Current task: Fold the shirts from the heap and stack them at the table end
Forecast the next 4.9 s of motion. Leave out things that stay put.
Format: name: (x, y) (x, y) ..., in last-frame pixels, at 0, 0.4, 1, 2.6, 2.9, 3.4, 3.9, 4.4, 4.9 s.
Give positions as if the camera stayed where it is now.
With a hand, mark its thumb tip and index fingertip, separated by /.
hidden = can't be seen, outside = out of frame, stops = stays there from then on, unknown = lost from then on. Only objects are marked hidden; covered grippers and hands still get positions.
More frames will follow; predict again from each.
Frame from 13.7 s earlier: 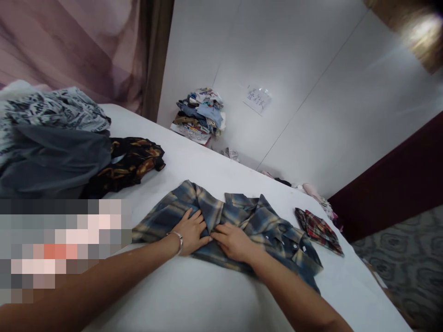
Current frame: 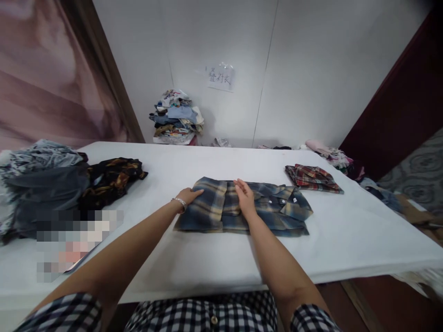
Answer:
blue and tan plaid shirt: (241, 207) (209, 207) (206, 207) (227, 207) (227, 209) (224, 208) (229, 162) (210, 224) (211, 222)
right hand: (236, 186)/(236, 179) (222, 202)/(220, 194) (203, 203)/(204, 195) (236, 203)/(236, 194) (250, 238)/(252, 235) (237, 216)/(236, 221) (254, 180)/(259, 175) (244, 244)/(243, 221) (244, 217)/(251, 205)

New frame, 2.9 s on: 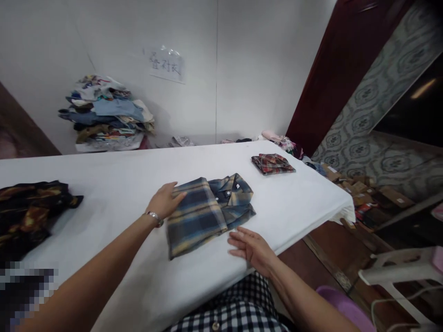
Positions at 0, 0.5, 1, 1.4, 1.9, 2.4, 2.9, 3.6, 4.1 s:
blue and tan plaid shirt: (206, 212) (205, 212) (201, 164) (193, 233) (194, 231) (192, 234) (193, 236) (190, 235) (193, 225)
right hand: (237, 232)/(237, 229) (219, 216)/(219, 221) (231, 178)/(234, 171) (232, 240)/(226, 219) (227, 214)/(230, 202) (227, 210)/(228, 199) (221, 213)/(220, 212) (191, 229)/(193, 209) (194, 214)/(193, 203)

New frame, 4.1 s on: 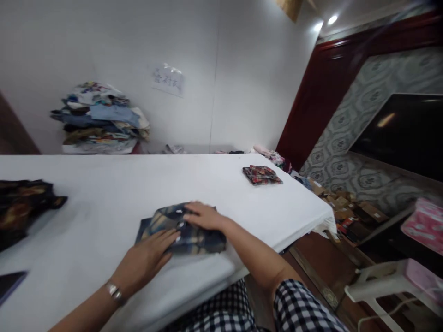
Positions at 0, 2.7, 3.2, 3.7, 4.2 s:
blue and tan plaid shirt: (181, 231) (259, 170) (260, 172) (262, 174) (248, 174)
right hand: (184, 218)/(183, 208) (269, 173)/(269, 174) (254, 169)/(259, 165) (255, 169)/(258, 165) (199, 219)/(193, 215)

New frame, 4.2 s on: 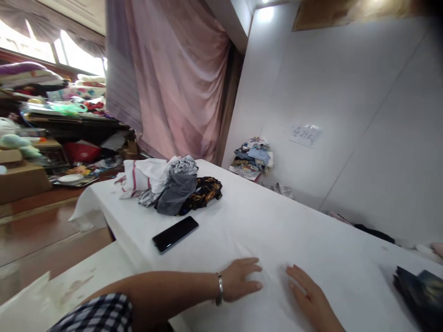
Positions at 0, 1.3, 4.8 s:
black and gold floral shirt: (206, 192) (206, 192) (326, 214)
left hand: (260, 290)/(262, 269) (170, 168)/(163, 163) (388, 167)/(393, 177)
right hand: (292, 284)/(286, 272) (264, 287)/(263, 274) outside

